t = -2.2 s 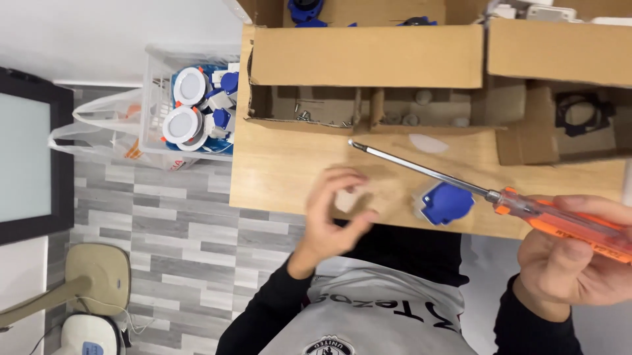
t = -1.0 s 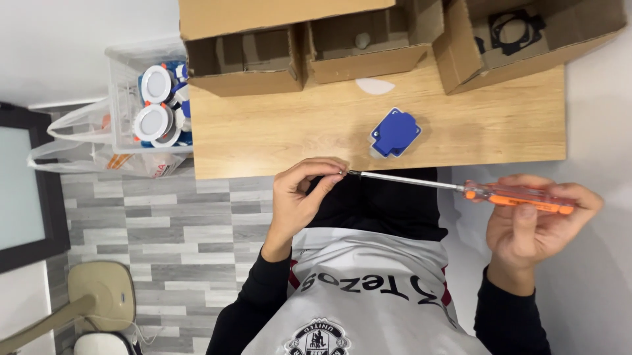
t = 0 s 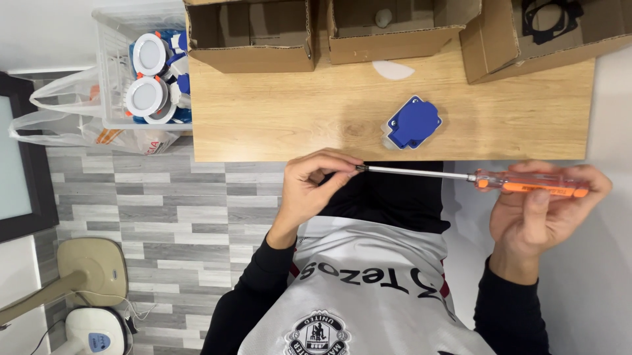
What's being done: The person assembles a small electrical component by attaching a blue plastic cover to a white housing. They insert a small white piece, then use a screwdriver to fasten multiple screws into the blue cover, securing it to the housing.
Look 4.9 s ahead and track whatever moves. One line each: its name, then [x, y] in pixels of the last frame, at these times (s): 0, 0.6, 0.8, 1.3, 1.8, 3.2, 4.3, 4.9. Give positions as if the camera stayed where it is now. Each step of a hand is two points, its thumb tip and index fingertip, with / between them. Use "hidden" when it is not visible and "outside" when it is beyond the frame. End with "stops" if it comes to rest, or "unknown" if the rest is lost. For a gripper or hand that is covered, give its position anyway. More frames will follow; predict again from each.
orange-handled screwdriver: [480, 178] [542, 173] [561, 165] [561, 130] [535, 127] [535, 131] [523, 131] [517, 130]
white socket housing with blue cover: [413, 123] [413, 123] [417, 132] [410, 138] stops
small metal screw: [358, 168] [409, 184] [429, 177] [455, 156] [459, 158] [448, 157] [459, 161] [456, 159]
left hand: [355, 174]/[354, 174] [407, 164]/[429, 134] [407, 161]/[444, 125] [425, 168]/[427, 124] [426, 170]/[428, 127] stops
right hand: [540, 187]/[570, 173] outside/[603, 143] outside [628, 108]/outside [536, 127]/outside [472, 129]/[617, 57] [503, 134]/[602, 52] [472, 131]/[568, 59]

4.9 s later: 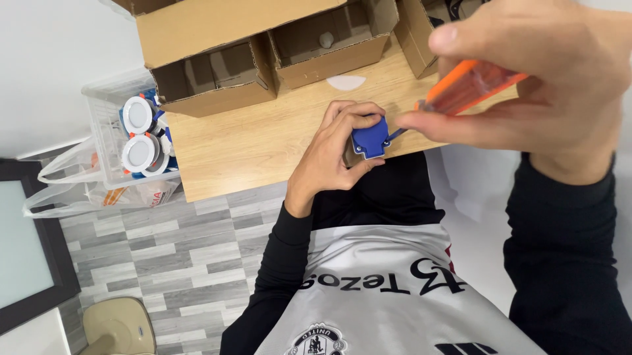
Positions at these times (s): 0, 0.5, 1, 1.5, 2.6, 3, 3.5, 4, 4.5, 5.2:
orange-handled screwdriver: [429, 106] [428, 114] [432, 98] [435, 110] [425, 120] [422, 114] [457, 140] [493, 93] [427, 89] [427, 86]
white socket housing with blue cover: [369, 138] [369, 138] [369, 138] [369, 139] [370, 137] [370, 139] [369, 143] [358, 144] [352, 135] [384, 32]
left hand: [387, 161]/[378, 123] [387, 161]/[378, 124] [388, 163]/[379, 125] [387, 162]/[378, 125] [387, 161]/[378, 124] [387, 163]/[378, 124] [387, 165]/[377, 129] [354, 167]/[372, 122] [370, 150]/[356, 112] [392, 83]/outside
right hand: [396, 116]/[443, 38] [466, 110]/[451, 26] [393, 103]/[437, 27] [459, 113]/[452, 22] [450, 117]/[434, 58] [401, 110]/[420, 60] [444, 100]/[493, 57] [526, 70]/[590, 64] [446, 98]/[471, 82] [436, 100]/[443, 79]

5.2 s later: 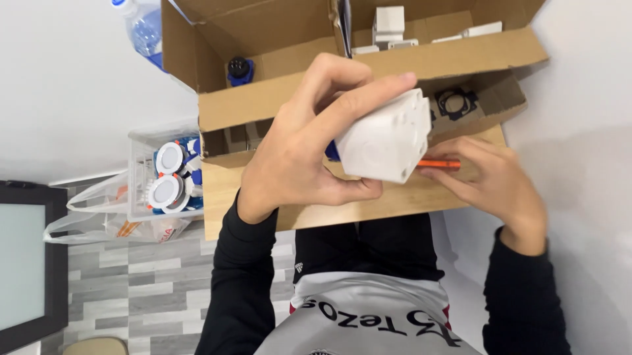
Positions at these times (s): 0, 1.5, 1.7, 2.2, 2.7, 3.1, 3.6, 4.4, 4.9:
orange-handled screwdriver: [419, 163] [387, 147] stops
white socket housing with blue cover: [380, 136] [378, 38] [386, 33] [378, 24] [376, 21] [369, 21] [377, 26] [376, 25] [370, 34]
left hand: [387, 166]/[402, 86] [338, 67]/[357, 46] [343, 95]/[356, 50] [352, 93]/outside [356, 104]/outside [355, 87]/outside [345, 100]/outside [343, 67]/[357, 47] [354, 88]/outside
right hand: [427, 173]/[432, 158] [456, 127]/outside [404, 84]/outside [402, 127]/outside [392, 79]/outside [405, 127]/outside [389, 87]/outside [393, 67]/outside [369, 79]/[382, 44]

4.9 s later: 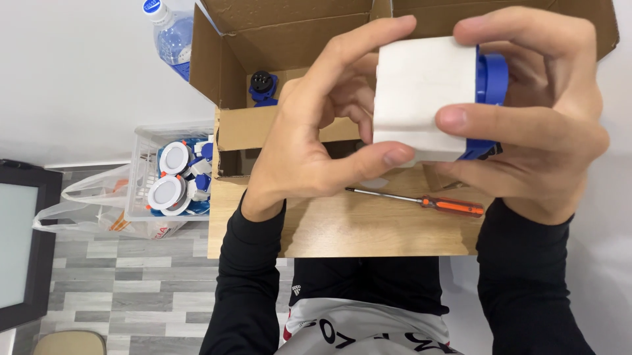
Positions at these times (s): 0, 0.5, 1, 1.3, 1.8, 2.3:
white socket housing with blue cover: [437, 99] [438, 78] [404, 90] [418, 77] [396, 98] [243, 55]
left hand: [412, 153]/[400, 25] [411, 126]/[408, 63] [398, 117]/[391, 32] [408, 124]/[403, 47] [393, 115]/[412, 38] [285, 66]/[228, 36]
right hand: [424, 139]/[449, 111] [454, 116]/[485, 11] [404, 150]/[452, 40] [421, 118]/[452, 15] [397, 103]/[440, 57] [349, 193]/[349, 161]

